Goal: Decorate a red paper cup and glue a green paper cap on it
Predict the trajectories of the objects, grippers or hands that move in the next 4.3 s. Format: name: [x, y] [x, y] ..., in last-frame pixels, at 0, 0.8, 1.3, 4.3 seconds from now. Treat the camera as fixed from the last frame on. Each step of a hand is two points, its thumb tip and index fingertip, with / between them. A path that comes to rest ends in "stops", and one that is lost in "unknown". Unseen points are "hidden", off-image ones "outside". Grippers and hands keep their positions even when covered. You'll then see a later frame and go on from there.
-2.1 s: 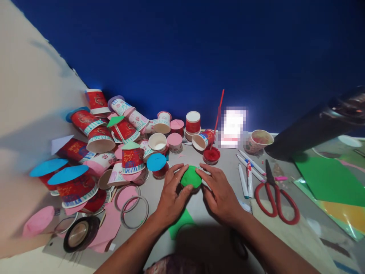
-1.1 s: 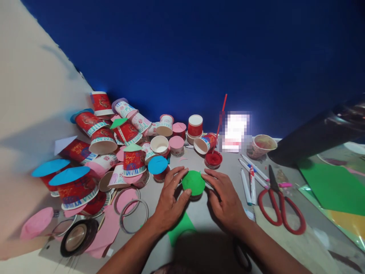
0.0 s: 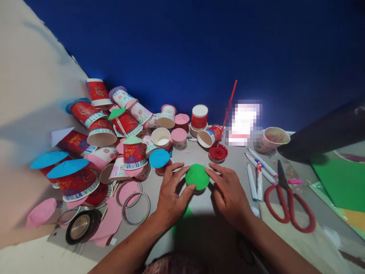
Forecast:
red paper cup with green cap: [197, 179] [198, 177] [197, 176] [197, 152]
left hand: [193, 184]/[190, 168] [194, 185]/[188, 166] [196, 183]/[190, 167] [171, 217]/[175, 203]
right hand: [218, 184]/[205, 168] [218, 183]/[206, 167] [218, 183]/[204, 168] [222, 187]/[220, 198]

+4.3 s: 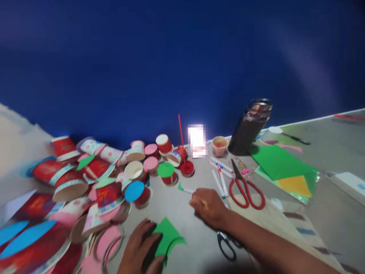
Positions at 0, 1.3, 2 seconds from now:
green paper scrap: [168, 237] [173, 226] [175, 251]
white marker with blue tip: [189, 191] [196, 199] [196, 199]
left hand: [160, 253]/[161, 235] [167, 232]/[173, 230] [164, 238]/[160, 222]
right hand: [190, 200]/[197, 211] [183, 221]/[193, 231] [190, 210]/[185, 212]

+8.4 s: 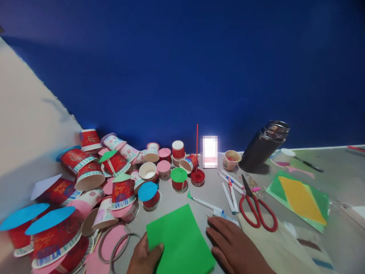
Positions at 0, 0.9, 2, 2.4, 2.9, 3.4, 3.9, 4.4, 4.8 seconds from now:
square green paper sheet: [179, 244] [197, 241] [191, 247] [191, 247] [187, 242] stops
black-handled scissors: [209, 220] [227, 221] [231, 234] stops
left hand: [166, 242]/[165, 228] outside/[193, 256] [180, 273]/[184, 243] outside/[185, 240] [163, 221]/[165, 213] [170, 211]/[171, 209] [186, 252]/[189, 252] [187, 253]/[192, 256] [182, 252]/[186, 257]
right hand: [211, 248]/[206, 233] [230, 259]/[222, 247] [201, 242]/[197, 238] [203, 243]/[197, 241] [207, 239]/[199, 240] [212, 221]/[209, 223] [228, 184]/[228, 188] [201, 164]/[200, 165] [173, 151]/[180, 147]

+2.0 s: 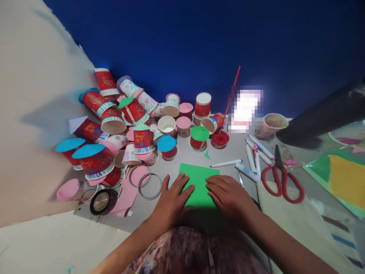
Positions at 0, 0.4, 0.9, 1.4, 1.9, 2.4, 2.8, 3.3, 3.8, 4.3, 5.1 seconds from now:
red paper cup with white rim: [203, 104] [203, 104] [203, 104] [203, 104] [203, 104] [203, 104] [195, 105] [196, 106] [197, 105] stops
left hand: [188, 203]/[193, 187] [191, 206]/[194, 185] [177, 168]/[179, 162] [186, 161]/[187, 160] [196, 194]/[198, 195] [196, 194]/[200, 197] [192, 193]/[194, 196] [195, 195]/[193, 198] [196, 195]/[194, 199] [182, 143]/[191, 140] [191, 120]/[194, 120]
right hand: [210, 189]/[205, 186] [212, 190]/[206, 188] [218, 189]/[209, 188] [226, 177]/[221, 178] [255, 148]/[252, 152] [227, 121]/[225, 123] [193, 103]/[202, 99] [195, 103]/[200, 98] [196, 99]/[205, 97] [196, 95]/[207, 95] [197, 96]/[202, 90]

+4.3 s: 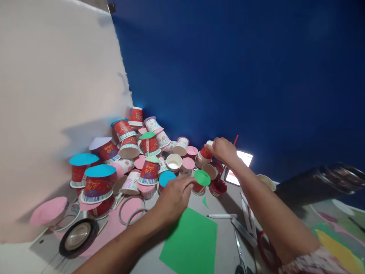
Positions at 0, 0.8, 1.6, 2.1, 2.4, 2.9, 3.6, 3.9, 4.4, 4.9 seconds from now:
red paper cup with white rim: [208, 151] [207, 151] [230, 152] [237, 213] [212, 210] [206, 213] [202, 217] [200, 217] [197, 213] [199, 216]
white marker with blue tip: [222, 216] [222, 216] [222, 216] [222, 216] [222, 216] [222, 216] [222, 216] [222, 216] [217, 211] [243, 229]
left hand: [191, 184]/[198, 182] [199, 163]/[200, 163] [211, 170]/[214, 161] [237, 222]/[226, 192] [212, 218]/[212, 201] [203, 212]/[211, 210] [200, 208]/[209, 210] [197, 206]/[208, 209] [193, 200]/[205, 206] [195, 205]/[206, 209]
right hand: [206, 144]/[214, 145] [207, 145]/[211, 141] [252, 143]/[236, 145] [257, 224]/[246, 195] [280, 248]/[271, 246] outside [272, 221]/[270, 227] [251, 216]/[250, 218] [228, 212]/[225, 212] [248, 249]/[232, 217]

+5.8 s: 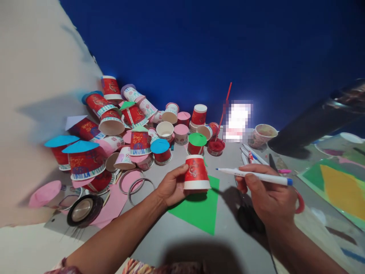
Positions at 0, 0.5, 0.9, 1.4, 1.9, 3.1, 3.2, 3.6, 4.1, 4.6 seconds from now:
red paper cup with white rim: [196, 174] [198, 177] [199, 179] [199, 179] [199, 179] [199, 180] stops
white marker with blue tip: [255, 176] [248, 186] [239, 193] [241, 200] [241, 204] [240, 207] [241, 207] [241, 204] [237, 211] [240, 207]
left hand: [188, 165]/[200, 166] [192, 168]/[202, 168] [198, 172]/[203, 169] stops
right hand: [244, 173]/[239, 170] [234, 184]/[231, 182] [228, 192]/[223, 188] [229, 198]/[225, 194] [230, 203]/[225, 200] [231, 205]/[224, 204] [230, 204]/[223, 203] [228, 202]/[221, 197] [227, 205]/[218, 202] [227, 204]/[220, 200]

